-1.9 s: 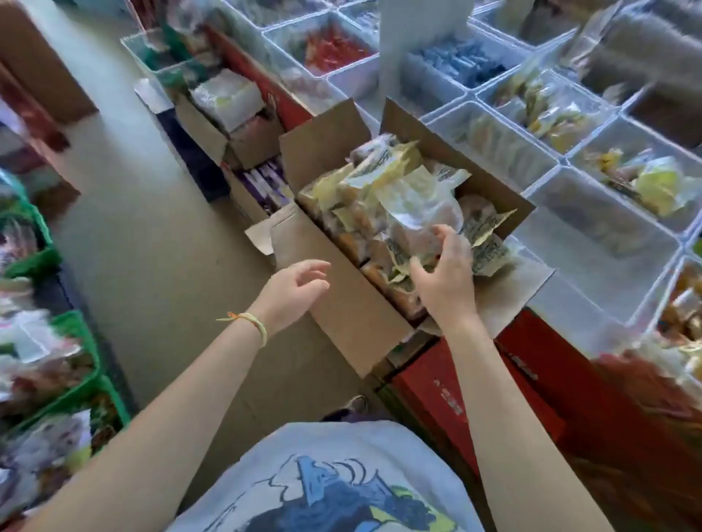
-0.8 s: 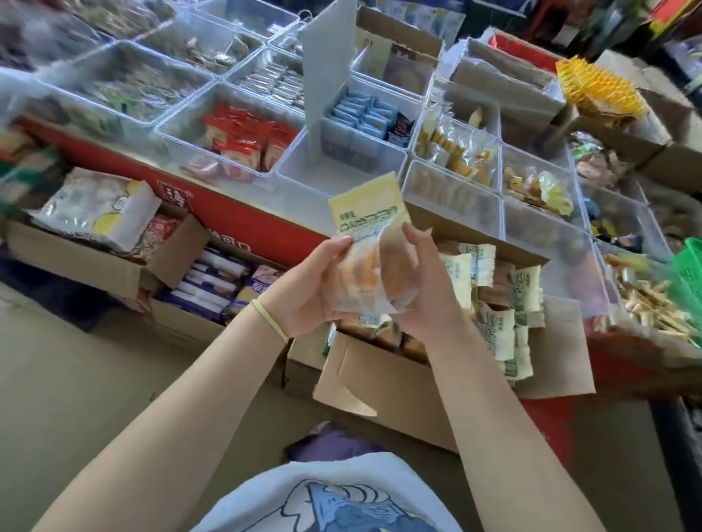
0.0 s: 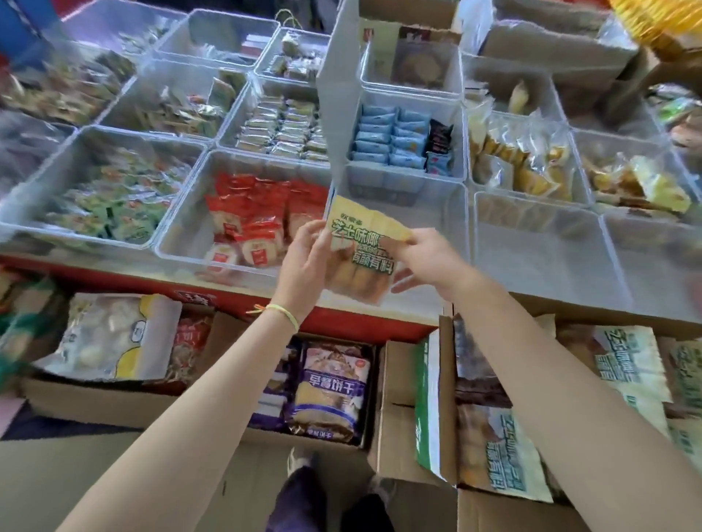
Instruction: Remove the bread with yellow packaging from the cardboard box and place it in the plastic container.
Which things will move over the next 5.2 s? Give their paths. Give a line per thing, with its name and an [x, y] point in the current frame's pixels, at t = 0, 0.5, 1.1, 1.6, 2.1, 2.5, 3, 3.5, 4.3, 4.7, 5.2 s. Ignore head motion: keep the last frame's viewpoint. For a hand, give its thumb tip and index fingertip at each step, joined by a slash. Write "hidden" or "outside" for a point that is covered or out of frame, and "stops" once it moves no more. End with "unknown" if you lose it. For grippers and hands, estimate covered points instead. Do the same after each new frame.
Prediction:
yellow bread packet: [362, 252] [372, 196] [369, 206] [367, 232] [367, 232] [367, 232] [367, 232] [367, 232] [367, 232] [371, 203] [374, 201]
yellow bread packet: [636, 408] [636, 408] [636, 408] [636, 408] [636, 408] [620, 444] [588, 430] [588, 369] [409, 218] [396, 242] [375, 228]
left hand: [330, 232]/[331, 226] [335, 238]/[336, 205] [332, 236]/[337, 203] [353, 235]/[351, 207] [549, 394]/[551, 359] [615, 442]/[618, 366] [603, 393]/[594, 386] [584, 319]/[587, 328] [359, 230]/[358, 234] [365, 189]/[369, 189] [368, 201]/[368, 185]
right hand: [380, 239]/[377, 244] [385, 192]/[384, 195] [378, 198]/[383, 193] [405, 203]/[399, 200] [594, 367]/[597, 351] [652, 424]/outside [613, 386]/[651, 413] outside [417, 199]/[417, 203] [405, 229]/[402, 236] [357, 232]/[382, 233]

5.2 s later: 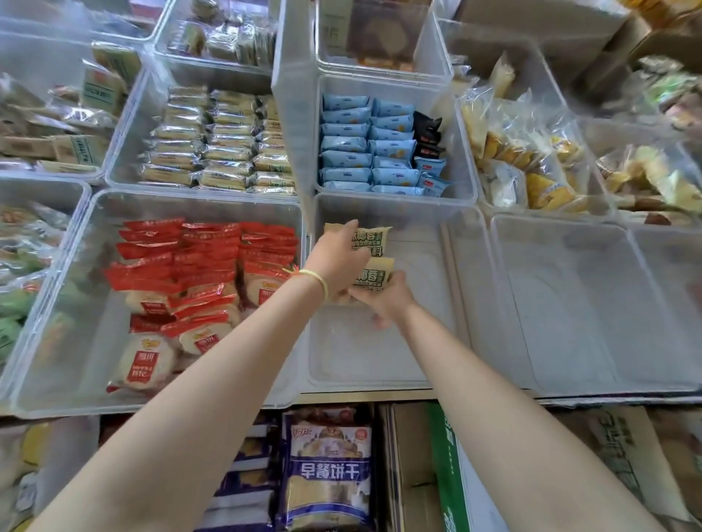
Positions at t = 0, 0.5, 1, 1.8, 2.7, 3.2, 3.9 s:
yellow bread packet: [367, 277] [349, 279] [351, 289] stops
yellow bread packet: [630, 515] [630, 515] [630, 515] outside [382, 342] [372, 334] [359, 309]
left hand: [361, 251]/[354, 223] [358, 316]/[353, 306] [479, 353]/[477, 325] outside [367, 312]/[374, 324] [334, 310]/[345, 303] [325, 331]/[322, 319]
right hand: [346, 288]/[377, 280] [376, 290]/[386, 272] outside/[681, 413] outside [402, 396]/[398, 328] [378, 366]/[379, 316] [354, 328]/[389, 296]

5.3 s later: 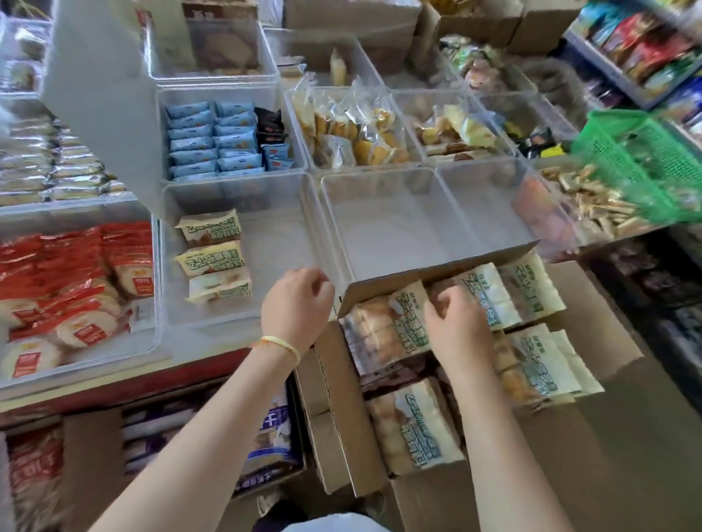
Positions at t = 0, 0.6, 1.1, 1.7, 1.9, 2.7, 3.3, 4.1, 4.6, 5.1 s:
yellow bread packet: [218, 287] [218, 287] [217, 279] [217, 272] [220, 261] [212, 271] stops
yellow bread packet: [386, 326] [391, 285] [244, 240] [270, 261] [245, 288] [223, 301] [211, 305] stops
yellow bread packet: [479, 296] [479, 296] [479, 296] [479, 296] [479, 296] [479, 296] [479, 296] [476, 303] [431, 293] [266, 256]
left hand: [323, 280]/[326, 286] [379, 308]/[376, 268] [227, 255]/[221, 231] [222, 283]/[222, 284] [213, 273]/[218, 280] [201, 296]/[204, 288] [247, 269]/[253, 278] [441, 339]/[442, 334] [438, 312]/[407, 268] [243, 265]/[234, 245]
right hand: [430, 299]/[439, 303] [428, 239]/[419, 248] [253, 227]/[249, 233] [285, 240]/[270, 244] [271, 271]/[247, 273] [221, 301]/[211, 295] [265, 277]/[257, 304] [500, 298]/[509, 313] [471, 244]/[468, 259] [265, 227]/[263, 228]

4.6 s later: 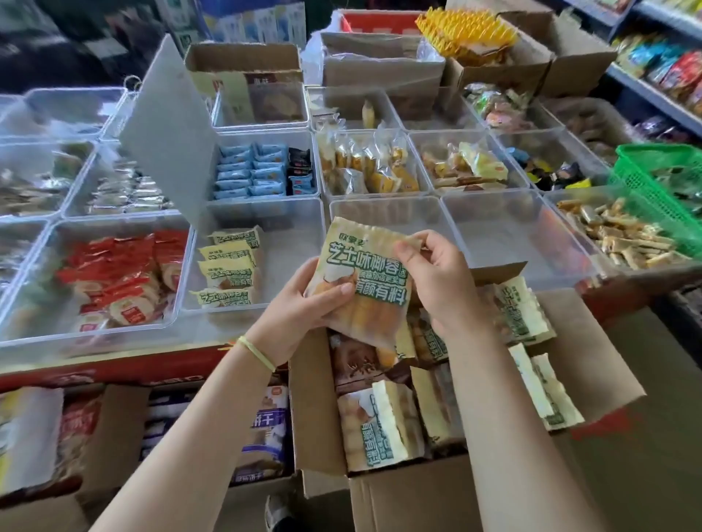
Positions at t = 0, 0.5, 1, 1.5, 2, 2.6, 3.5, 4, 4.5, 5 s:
yellow bread packet: [362, 281] [245, 246] [282, 228] [285, 239] stops
yellow bread packet: [395, 346] hidden hidden hidden hidden [387, 326] [315, 251] [252, 228] [279, 270] [276, 256]
left hand: [351, 289]/[347, 260] [212, 245]/[218, 235] [222, 247]/[231, 253] [235, 279]/[239, 274] [244, 277]/[247, 268] [327, 329]/[335, 309] [286, 247]/[300, 242] [224, 248]/[229, 249] [235, 284]/[233, 297] [237, 283]/[235, 297]
right hand: [394, 240]/[396, 254] [240, 223]/[241, 224] [283, 215]/[291, 224] [293, 231]/[294, 225] [288, 226]/[304, 205] [399, 344]/[412, 330] [345, 215]/[341, 230] [262, 214]/[264, 225] [285, 259]/[290, 261] [273, 250]/[283, 245]

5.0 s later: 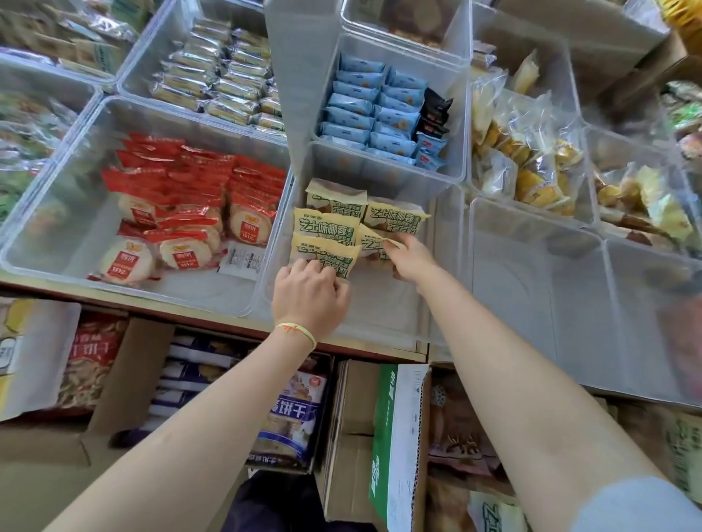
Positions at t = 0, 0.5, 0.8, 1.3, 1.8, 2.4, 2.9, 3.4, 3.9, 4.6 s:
yellow bread packet: outside outside outside outside [497, 486] [469, 376] [424, 258] [397, 264] [383, 280] [390, 267]
left hand: [337, 280]/[325, 294] [359, 285]/[361, 289] [500, 433]/[486, 435] [475, 519]/[480, 482] [494, 473]/[477, 469] [459, 348]/[445, 325] [345, 254]/[344, 270] [364, 300]/[346, 316] [393, 305]/[382, 302] [393, 304]/[379, 284]
right hand: [383, 240]/[391, 232] [440, 266]/[433, 271] [507, 445]/[503, 464] [518, 519]/[513, 529] [536, 474]/[556, 462] [529, 352]/[515, 337] [447, 247]/[439, 248] [431, 254]/[407, 257] [398, 288]/[398, 283] [544, 295]/[524, 322]

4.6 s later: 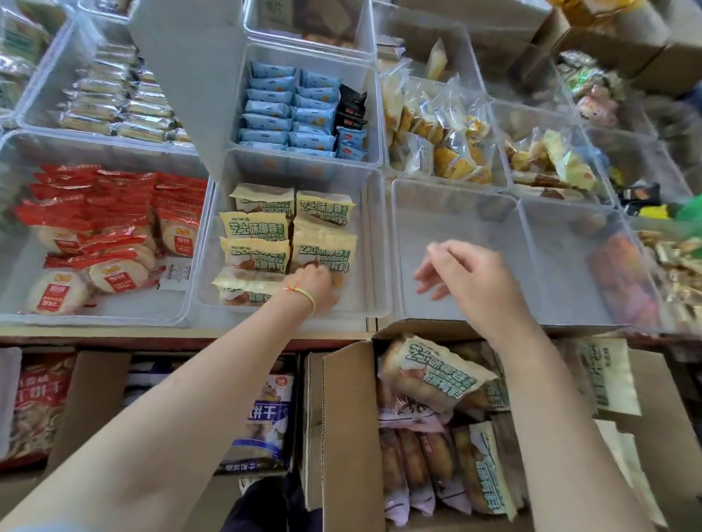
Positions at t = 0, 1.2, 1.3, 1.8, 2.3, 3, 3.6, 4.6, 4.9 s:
yellow bread packet: [324, 255] [322, 277] [323, 276] [323, 262] [324, 247] [319, 251] [319, 251] [312, 261] [315, 257]
yellow bread packet: [433, 373] [378, 230] [358, 236] [332, 265] [320, 287] [319, 289] [321, 296] [328, 298] [331, 298]
left hand: [331, 289]/[318, 273] [316, 248]/[326, 258] [300, 243]/[312, 258] [295, 230]/[317, 252] [302, 221]/[309, 250] [316, 279]/[310, 265] [308, 295]/[305, 289] [314, 285]/[316, 291] [319, 290]/[318, 277]
right hand: [430, 248]/[419, 275] [403, 211]/[406, 201] [372, 217]/[373, 211] [341, 236]/[328, 237] [335, 284]/[335, 278] [319, 300]/[312, 281] [337, 281]/[350, 271] [334, 264]/[328, 262] [347, 229]/[334, 229]

